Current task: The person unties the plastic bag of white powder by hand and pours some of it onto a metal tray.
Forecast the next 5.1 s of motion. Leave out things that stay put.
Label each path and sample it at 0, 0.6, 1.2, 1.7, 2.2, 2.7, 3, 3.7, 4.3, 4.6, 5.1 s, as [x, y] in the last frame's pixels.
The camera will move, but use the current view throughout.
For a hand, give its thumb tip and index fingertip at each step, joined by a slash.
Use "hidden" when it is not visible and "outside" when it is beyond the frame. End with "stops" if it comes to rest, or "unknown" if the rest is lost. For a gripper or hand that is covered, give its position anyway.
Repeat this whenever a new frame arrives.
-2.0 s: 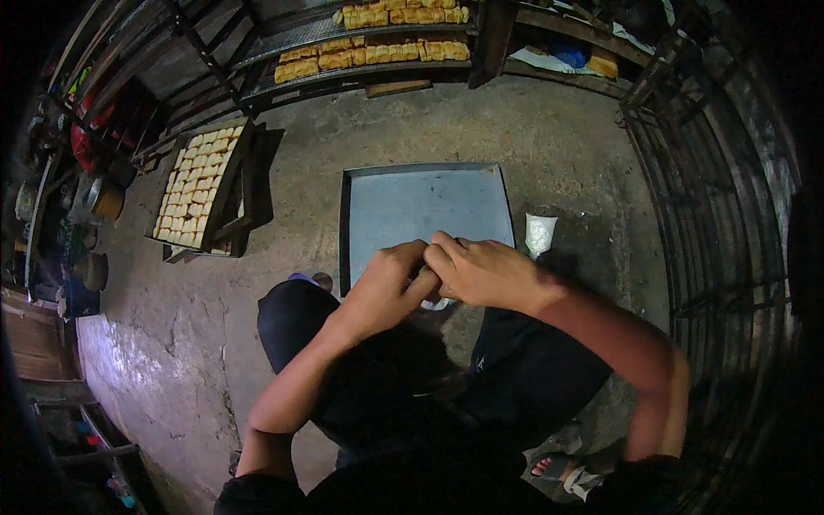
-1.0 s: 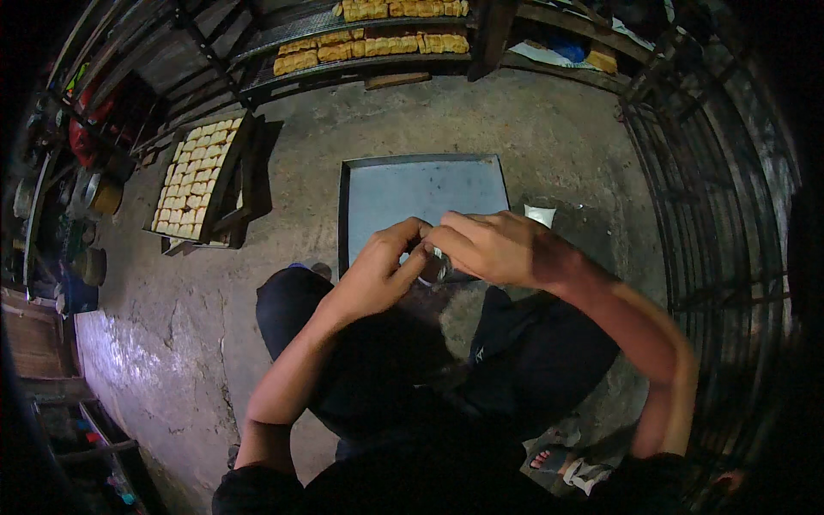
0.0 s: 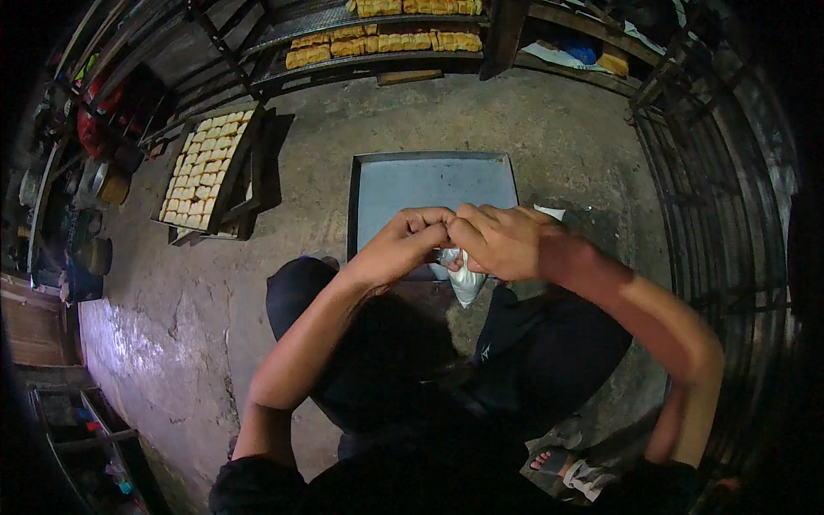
plastic bag of white powder: [465, 279] [471, 284] [470, 287] [473, 286] [470, 294] [470, 292] [470, 292] [470, 302] [470, 300] [466, 299] [459, 304]
left hand: [451, 232]/[466, 241] [454, 242]/[470, 246] [460, 248]/[468, 257] [460, 264]/[465, 233] [465, 264]/[473, 247] [470, 251]/[481, 262] [473, 255]/[482, 268] [474, 276]/[479, 285] [472, 269]/[476, 276] [475, 273]/[474, 266] [471, 265]/[470, 270]
right hand: [461, 262]/[464, 231] [470, 264]/[473, 235] [474, 273]/[472, 248] [486, 274]/[468, 249] [483, 282]/[478, 252] [482, 276]/[482, 251] [484, 275]/[483, 252] [496, 291]/[489, 274] [486, 276]/[485, 260] [479, 278]/[481, 260] [469, 282]/[475, 257]

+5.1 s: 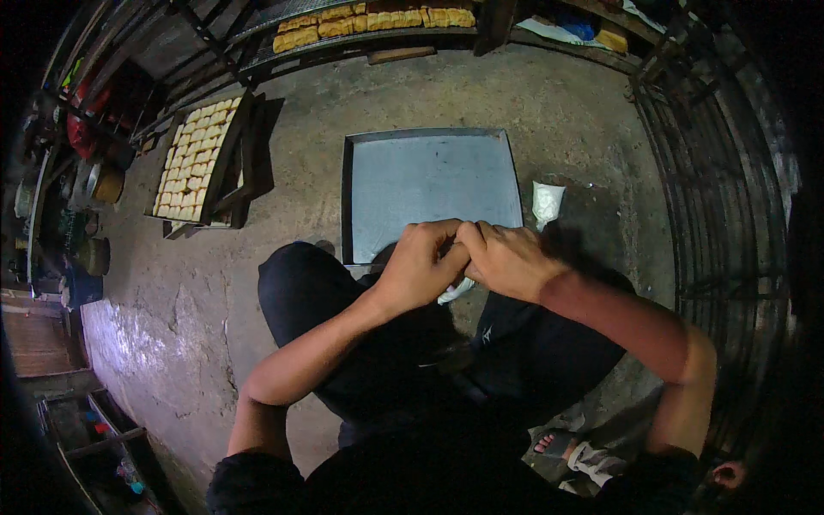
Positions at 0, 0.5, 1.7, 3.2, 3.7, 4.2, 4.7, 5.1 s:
plastic bag of white powder: [456, 288] [460, 296] [490, 268] [485, 262] [479, 254] [483, 238] [487, 249] [493, 261]
left hand: [467, 247]/[466, 252] [459, 254]/[471, 267] [461, 250]/[464, 225] [449, 253]/[448, 233] [445, 254]/[444, 236] [449, 230]/[451, 219] [450, 226]/[449, 234] [468, 237]/[447, 228]
right hand: [465, 264]/[471, 238] [479, 267]/[481, 253] [473, 266]/[466, 222] [481, 259]/[478, 244] [482, 258]/[479, 238] [488, 236]/[484, 220] [469, 242]/[460, 219] [478, 239]/[463, 219]

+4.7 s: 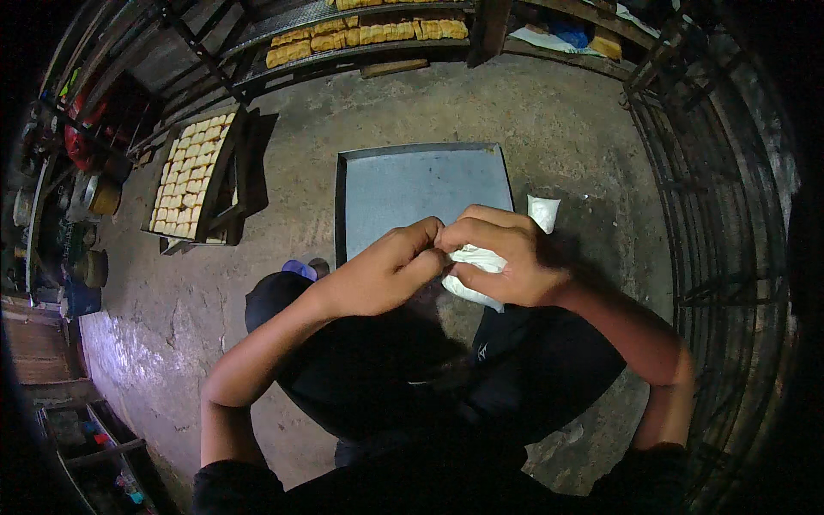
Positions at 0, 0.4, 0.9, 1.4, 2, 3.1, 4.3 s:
plastic bag of white powder: [475, 276] [482, 286] [481, 294] [478, 281] [483, 280] [469, 222] [485, 287]
left hand: [438, 253]/[437, 260] [456, 264]/[435, 254] [454, 270]/[440, 261] [450, 264]/[443, 251] [452, 263]/[445, 237] [448, 227]/[443, 206] [452, 266]/[453, 248]
right hand: [458, 269]/[447, 246] [466, 264]/[451, 245] [465, 276]/[450, 259] [464, 267]/[449, 255] [469, 260]/[460, 244] [476, 224]/[473, 208] [470, 260]/[466, 255]

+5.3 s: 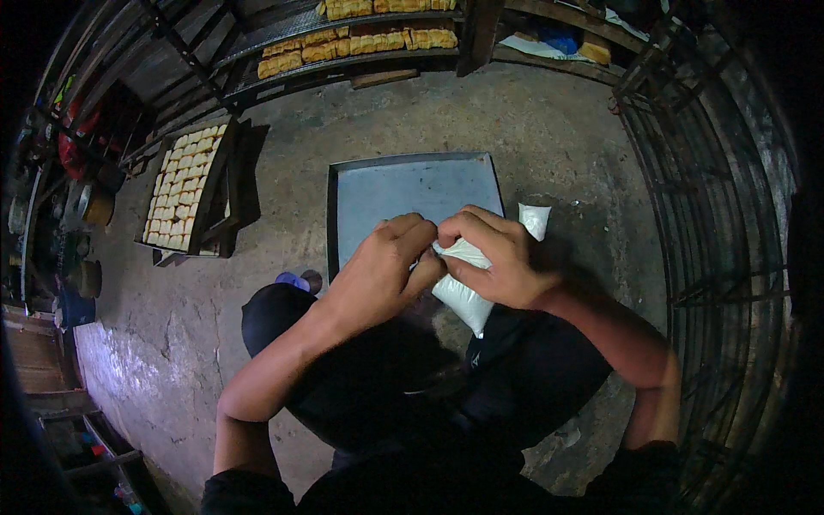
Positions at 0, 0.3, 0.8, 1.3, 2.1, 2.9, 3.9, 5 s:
plastic bag of white powder: [463, 286] [469, 298] [442, 293] [437, 304] [436, 308] [460, 269] [450, 288] [475, 300]
left hand: [437, 260]/[428, 250] [430, 266]/[425, 260] [427, 260]/[418, 276] [430, 268]/[418, 285] [434, 273]/[423, 282] [447, 259]/[446, 238] [445, 258]/[438, 249] [427, 242]/[435, 209]
right hand: [450, 264]/[447, 239] [451, 275]/[451, 249] [457, 266]/[452, 250] [456, 273]/[447, 259] [443, 280]/[446, 254] [470, 252]/[476, 227] [457, 262]/[461, 239] [459, 245]/[449, 239]

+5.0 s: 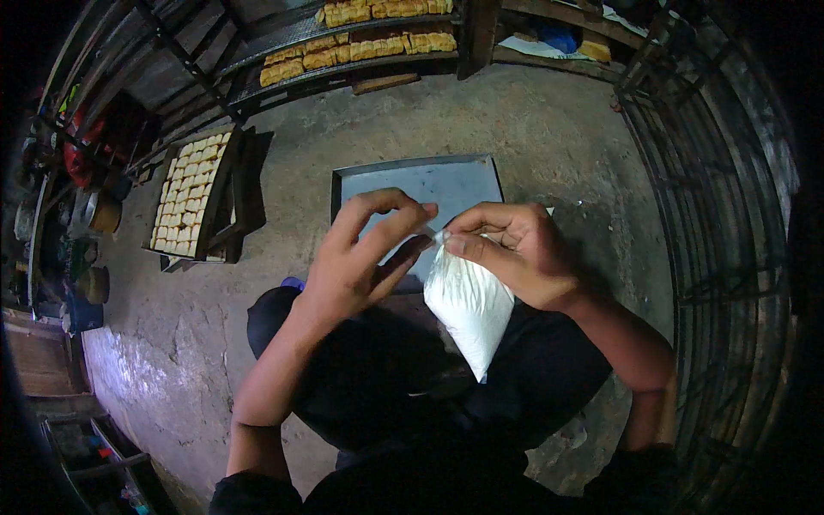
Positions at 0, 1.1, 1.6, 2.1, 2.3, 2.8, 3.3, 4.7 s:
plastic bag of white powder: [469, 301] [468, 306] [465, 305] [461, 297] [461, 301] [448, 292] [426, 303] [438, 298]
left hand: [421, 244]/[427, 213] [422, 238]/[432, 219] [431, 265]/[432, 250] [427, 252]/[432, 235] [422, 254]/[428, 238] [414, 252]/[427, 251] [422, 264]/[421, 259] [431, 258]/[440, 262]
right hand: [453, 247]/[443, 241] [455, 237]/[446, 241] [454, 241]/[447, 242] [441, 250]/[447, 244] [439, 251]/[443, 247] [441, 264]/[443, 246] [446, 274]/[434, 257] [444, 278]/[442, 245]

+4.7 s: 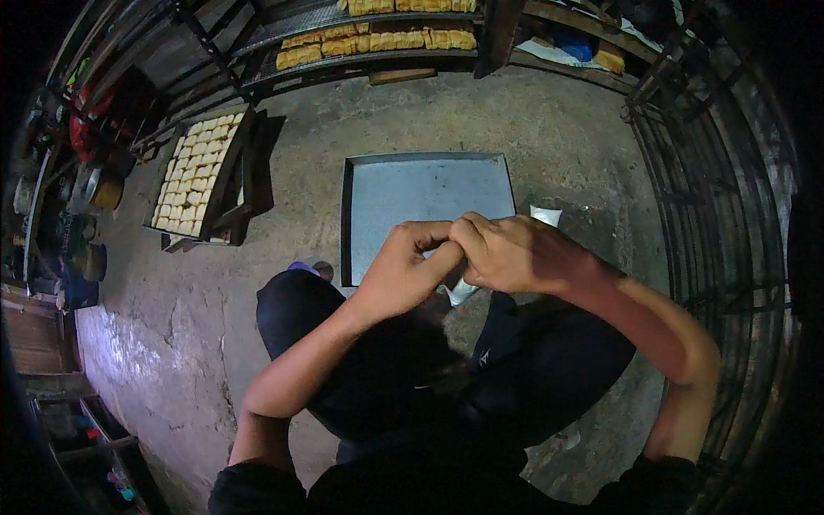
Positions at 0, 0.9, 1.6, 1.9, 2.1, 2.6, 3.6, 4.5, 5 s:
plastic bag of white powder: [460, 288] [454, 277] [453, 287] [474, 295] [475, 294] [456, 283] [454, 271] [458, 215] [471, 207]
left hand: [457, 248]/[463, 252] [454, 244]/[459, 242] [454, 249]/[451, 247] [461, 248]/[463, 245] [462, 243]/[463, 246] [453, 233]/[453, 237] [454, 229]/[452, 196] [482, 182]/[458, 152] [496, 207]/[473, 175]
right hand: [465, 269]/[466, 236] [479, 243]/[479, 230] [463, 253]/[469, 237] [466, 258]/[478, 235] [473, 258]/[486, 234] [470, 236]/[477, 213] [465, 202]/[466, 180] [449, 141]/[447, 144] [474, 124]/[451, 130]

